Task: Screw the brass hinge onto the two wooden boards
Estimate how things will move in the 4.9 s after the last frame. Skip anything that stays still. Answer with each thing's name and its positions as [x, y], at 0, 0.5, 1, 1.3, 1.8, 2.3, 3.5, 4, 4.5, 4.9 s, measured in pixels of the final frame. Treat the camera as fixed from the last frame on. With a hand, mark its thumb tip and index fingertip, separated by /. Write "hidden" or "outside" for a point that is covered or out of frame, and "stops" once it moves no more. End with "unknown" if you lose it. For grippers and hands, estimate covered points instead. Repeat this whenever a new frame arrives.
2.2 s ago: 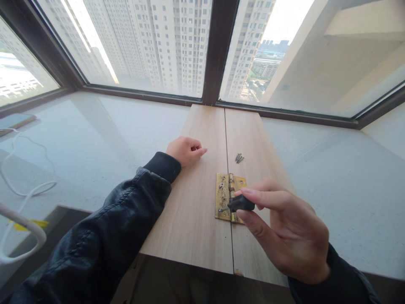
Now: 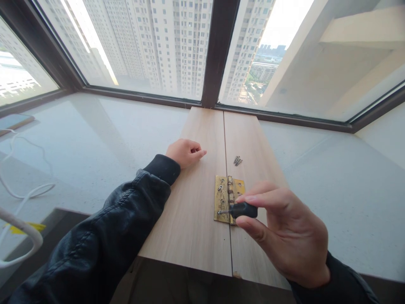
black-handled screwdriver: [240, 210] [280, 179] [258, 161] [258, 163] [264, 170] [260, 177] [260, 180] [257, 184] [259, 178] [259, 177]
small metal screw: hidden hidden [240, 162] [241, 165] [245, 179] [243, 185] stops
left hand: [204, 152]/[197, 159] [208, 147]/[195, 152] stops
right hand: [237, 217]/[250, 208] [249, 147]/[251, 145] [239, 162]/[244, 160] [239, 164]/[245, 165] [245, 175]/[246, 180] [244, 180]/[245, 187] [244, 180]/[247, 189] [242, 184]/[244, 194] [242, 176]/[245, 184] [243, 176]/[246, 184]

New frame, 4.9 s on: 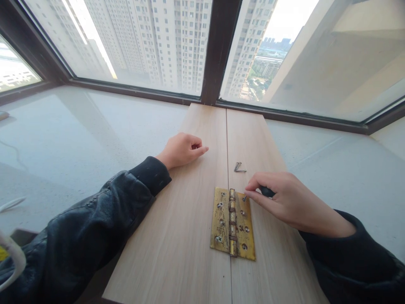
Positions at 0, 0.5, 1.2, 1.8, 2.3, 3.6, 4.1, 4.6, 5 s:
black-handled screwdriver: [266, 192] [272, 197] [272, 198] [271, 192] [274, 195] [272, 193] [272, 202] [273, 196] [275, 195]
right hand: [247, 190]/[251, 198] [246, 197]/[251, 206] [249, 196]/[246, 205] [251, 192]/[246, 201] [250, 197]/[247, 202] [247, 191]/[247, 200] [247, 200]/[251, 211] [246, 195]/[249, 205] [249, 194]/[250, 204]

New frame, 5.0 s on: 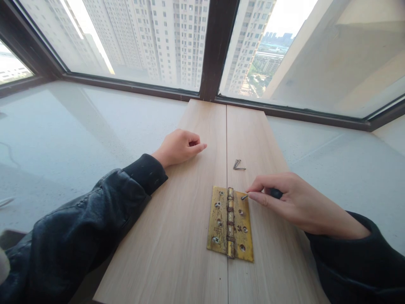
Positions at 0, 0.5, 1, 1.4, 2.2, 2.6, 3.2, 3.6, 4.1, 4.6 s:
black-handled screwdriver: [275, 193] [272, 197] [271, 203] [273, 193] [272, 196] [298, 195] [283, 188] [283, 190] [282, 195] [281, 192]
right hand: [248, 192]/[249, 202] [244, 196]/[251, 206] [244, 204]/[253, 215] [246, 192]/[248, 201] [243, 198]/[248, 204] [310, 175]/[302, 186] [329, 191]/[310, 184] [321, 198]/[309, 187] [291, 201]/[302, 199] [272, 199]/[289, 193]

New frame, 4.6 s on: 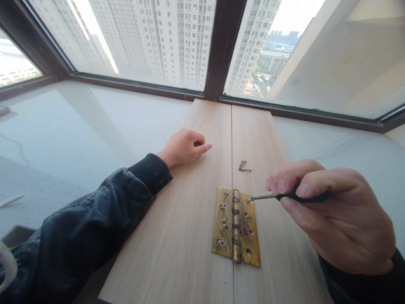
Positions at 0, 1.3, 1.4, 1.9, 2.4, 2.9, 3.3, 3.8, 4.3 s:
black-handled screwdriver: [291, 196] [278, 196] [279, 198] [281, 200] [280, 203] [284, 205] [285, 208] [284, 208] [284, 194]
right hand: [280, 203]/[300, 198] [276, 201]/[283, 178] [269, 202]/[279, 182] [274, 200]/[280, 185] [285, 207]/[306, 193] [280, 209]/[301, 203] [287, 225]/[299, 208] [309, 221]/[286, 205] [291, 197]/[296, 182]

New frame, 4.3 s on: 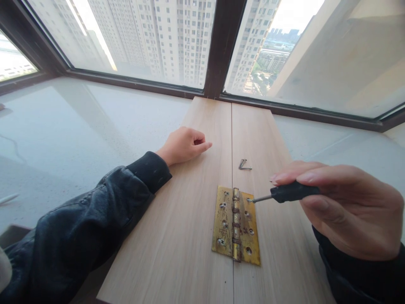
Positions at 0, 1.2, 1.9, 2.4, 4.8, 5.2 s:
black-handled screwdriver: [287, 193] [286, 199] [286, 189] [287, 187] [283, 183] [291, 187]
right hand: [293, 196]/[299, 181] [288, 207]/[288, 197] [302, 191]/[296, 177] [285, 189]/[298, 164] [268, 184]/[284, 184] [285, 193]/[292, 186]

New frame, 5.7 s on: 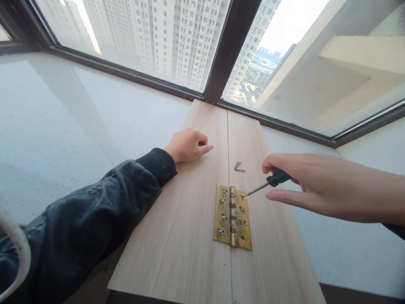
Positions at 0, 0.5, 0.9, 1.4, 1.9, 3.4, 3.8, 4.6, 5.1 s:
black-handled screwdriver: [273, 181] [276, 181] [277, 182] [276, 183] [275, 185] [275, 190] [263, 191] [265, 189] [266, 188]
right hand: [264, 187]/[273, 184] [262, 186]/[278, 188] [268, 185]/[279, 189] unknown

